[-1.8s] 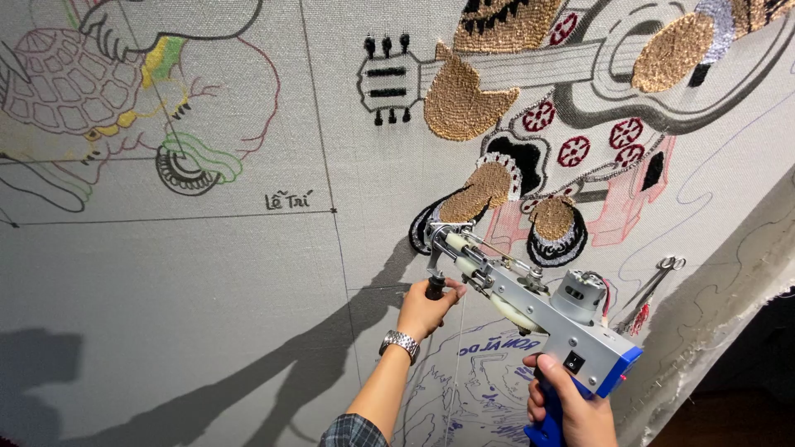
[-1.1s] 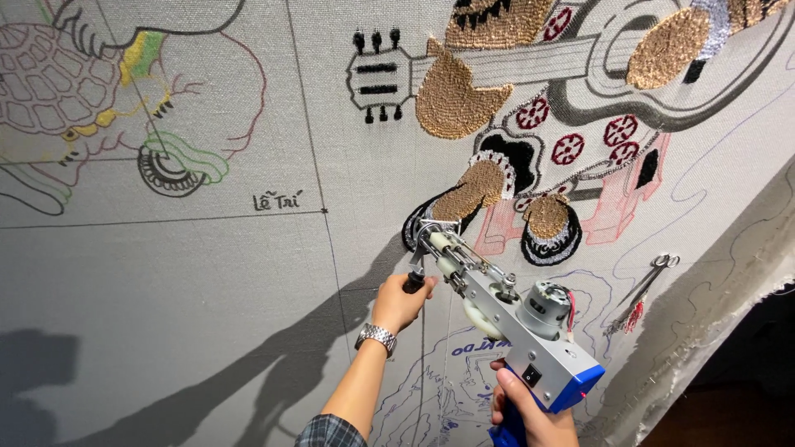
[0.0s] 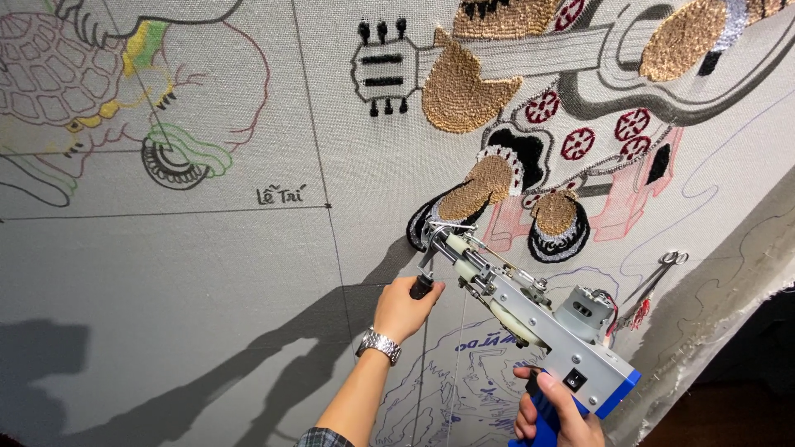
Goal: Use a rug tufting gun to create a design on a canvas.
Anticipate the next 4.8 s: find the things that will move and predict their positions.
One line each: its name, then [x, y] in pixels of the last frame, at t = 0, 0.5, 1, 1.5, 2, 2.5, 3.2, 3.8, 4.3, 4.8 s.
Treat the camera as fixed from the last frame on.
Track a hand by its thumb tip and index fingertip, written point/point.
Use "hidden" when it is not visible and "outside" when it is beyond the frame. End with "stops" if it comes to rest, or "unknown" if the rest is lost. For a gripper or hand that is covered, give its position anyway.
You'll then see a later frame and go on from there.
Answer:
grey and blue rug tufting gun: [539, 325] [508, 313] [500, 311] [499, 309] [500, 307] [503, 303] [507, 299] [515, 298] [563, 321] [594, 324]
left hand: [443, 285]/[428, 305] [423, 268]/[408, 278] [416, 264]/[400, 277] [416, 263]/[399, 277] [416, 260]/[400, 275] [419, 257]/[400, 273] [420, 252]/[398, 269] [425, 251]/[404, 267] [471, 285]/[466, 265] [486, 288]/[487, 269]
right hand: [544, 377]/[520, 372] [493, 353]/[482, 354] [481, 348]/[472, 354] [480, 347]/[473, 356] [483, 343]/[475, 355] [486, 339]/[478, 352] [491, 336]/[480, 347] [498, 336]/[482, 341] [569, 377]/[547, 365] [603, 384]/[570, 366]

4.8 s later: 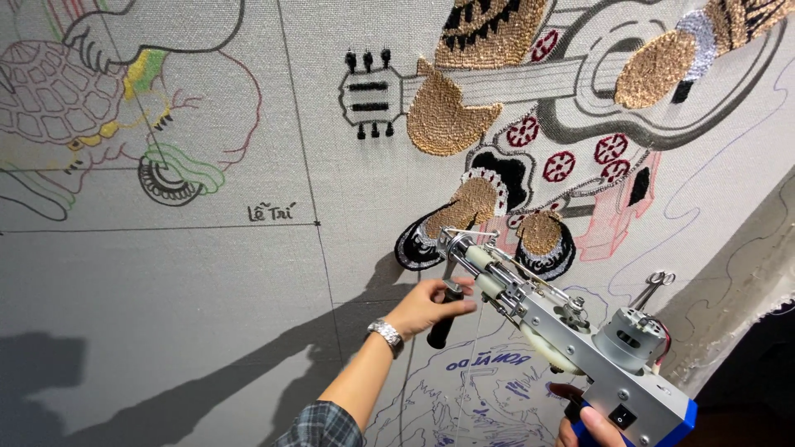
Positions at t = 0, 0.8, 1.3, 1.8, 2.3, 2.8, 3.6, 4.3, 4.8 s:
grey and blue rug tufting gun: [576, 345] [578, 349] [568, 353] [557, 352] [556, 354] [549, 348] [533, 335] [478, 326] [472, 329]
left hand: [470, 308]/[471, 290] [427, 267]/[417, 269] [445, 318]/[452, 289] [464, 318]/[463, 316] [465, 326]/[462, 333] [459, 320]/[460, 325] [455, 308]/[445, 314] [420, 281]/[405, 288] [404, 277]/[387, 285]
right hand: [587, 408]/[558, 390] [586, 411]/[561, 395] [584, 418]/[559, 398] [575, 414]/[548, 399] [578, 415]/[545, 402] [565, 403]/[538, 396] [539, 380]/[517, 377] [454, 368]/[463, 367] [443, 364]/[449, 365]

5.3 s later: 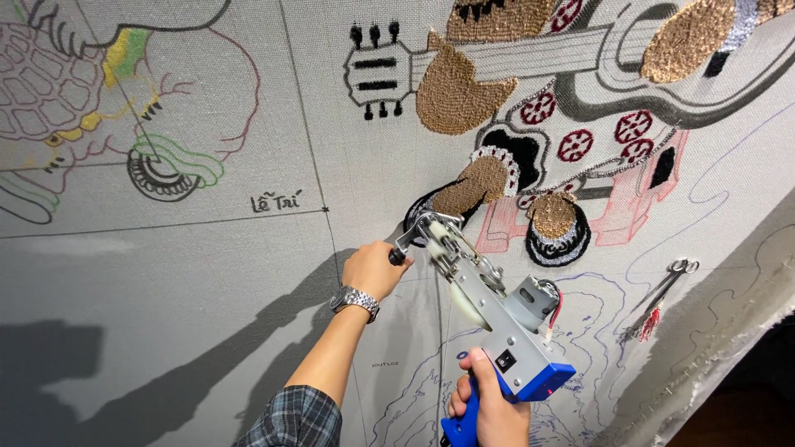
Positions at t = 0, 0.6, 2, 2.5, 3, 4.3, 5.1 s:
grey and blue rug tufting gun: [494, 313] [502, 310] [517, 303] [587, 331] [604, 331] [576, 336] [567, 329]
left hand: [415, 261]/[395, 272] [420, 256]/[399, 270] [429, 252]/[414, 261] [488, 289]/[487, 294] [424, 227]/[446, 234] [486, 303]/[479, 296] [486, 305]/[476, 303]
right hand: [474, 351]/[467, 364] [482, 345]/[470, 358] [495, 341]/[487, 347] [598, 394]/[563, 375] [620, 400]/[579, 378] [592, 395]/[565, 379] [584, 387]/[548, 376]

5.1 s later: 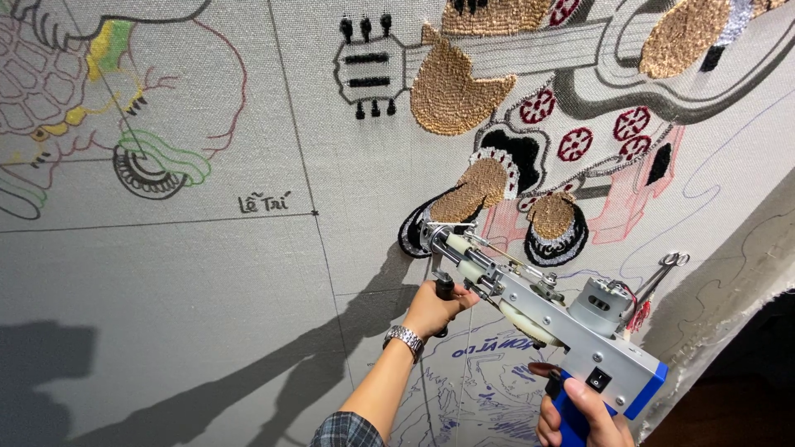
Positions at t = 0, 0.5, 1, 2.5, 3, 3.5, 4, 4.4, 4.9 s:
grey and blue rug tufting gun: [554, 323] [523, 314] [513, 305] [506, 299] [541, 313] [597, 325] [567, 339] [558, 332] [554, 332]
left hand: [475, 300]/[466, 299] [456, 277]/[450, 277] [430, 264]/[417, 268] [428, 250]/[413, 267] [457, 275]/[450, 273] [497, 280]/[497, 281] [475, 303]/[474, 303] stops
right hand: [570, 380]/[536, 370] [516, 362]/[522, 344] [502, 344]/[479, 347] [490, 342]/[482, 352] [542, 366]/[518, 357] [623, 395]/[571, 375] [585, 403]/[561, 378] [575, 394]/[538, 384] [571, 388]/[534, 380]

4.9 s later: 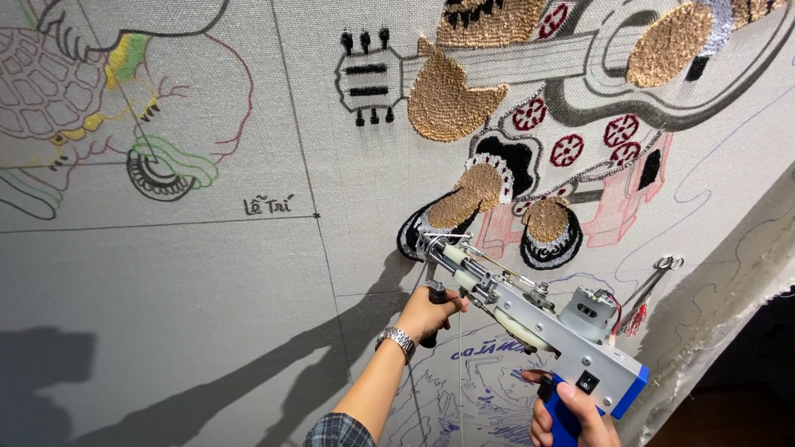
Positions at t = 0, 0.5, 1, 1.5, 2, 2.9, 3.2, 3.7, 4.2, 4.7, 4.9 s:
grey and blue rug tufting gun: [547, 330] [552, 340] [545, 337] [523, 325] [508, 315] [493, 320] [494, 321] [514, 333] [562, 345] [581, 346] [575, 346]
left hand: [467, 302]/[465, 307] [469, 311]/[464, 310] [463, 307]/[459, 308] [455, 292]/[451, 301] [445, 283]/[443, 283] [439, 280]/[440, 284] [441, 279]/[436, 282] [454, 291]/[449, 289] [471, 302]/[468, 304] [423, 246]/[408, 237] [418, 242]/[411, 233]
right hand: [563, 384]/[528, 378] [570, 400]/[537, 388] [563, 393]/[530, 384] [527, 372]/[522, 362] [502, 358]/[491, 355] [488, 369]/[499, 362] [486, 369]/[495, 363] [515, 381]/[514, 365] [581, 399]/[550, 383] [598, 406]/[564, 385] [593, 407]/[562, 386]

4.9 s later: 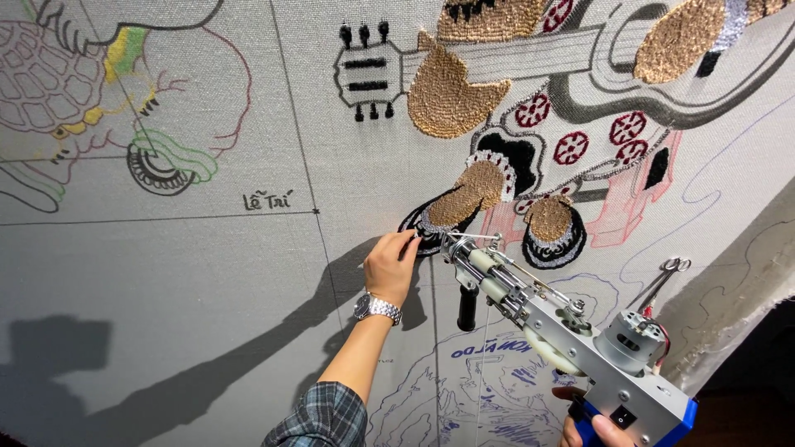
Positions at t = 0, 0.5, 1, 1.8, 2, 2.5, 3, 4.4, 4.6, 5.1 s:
grey and blue rug tufting gun: [579, 350] [564, 351] [553, 343] [552, 342] [552, 340] [536, 327] [495, 322] [498, 325] [517, 332] [580, 347]
left hand: [418, 240]/[411, 232] [412, 252]/[408, 253] [472, 307]/[466, 306] [466, 311]/[466, 314] [468, 309]/[463, 315] [466, 299]/[458, 295] [446, 281]/[443, 284] [447, 280]/[439, 278] [456, 290]/[449, 287] [487, 302]/[484, 303]
right hand: [596, 414]/[564, 390] [583, 414]/[556, 390] [569, 402]/[546, 384] [575, 402]/[558, 378] [575, 400]/[549, 381] [540, 380]/[533, 368] [493, 373]/[513, 351] [491, 366]/[502, 354] [523, 385]/[524, 361] [606, 407]/[570, 382]

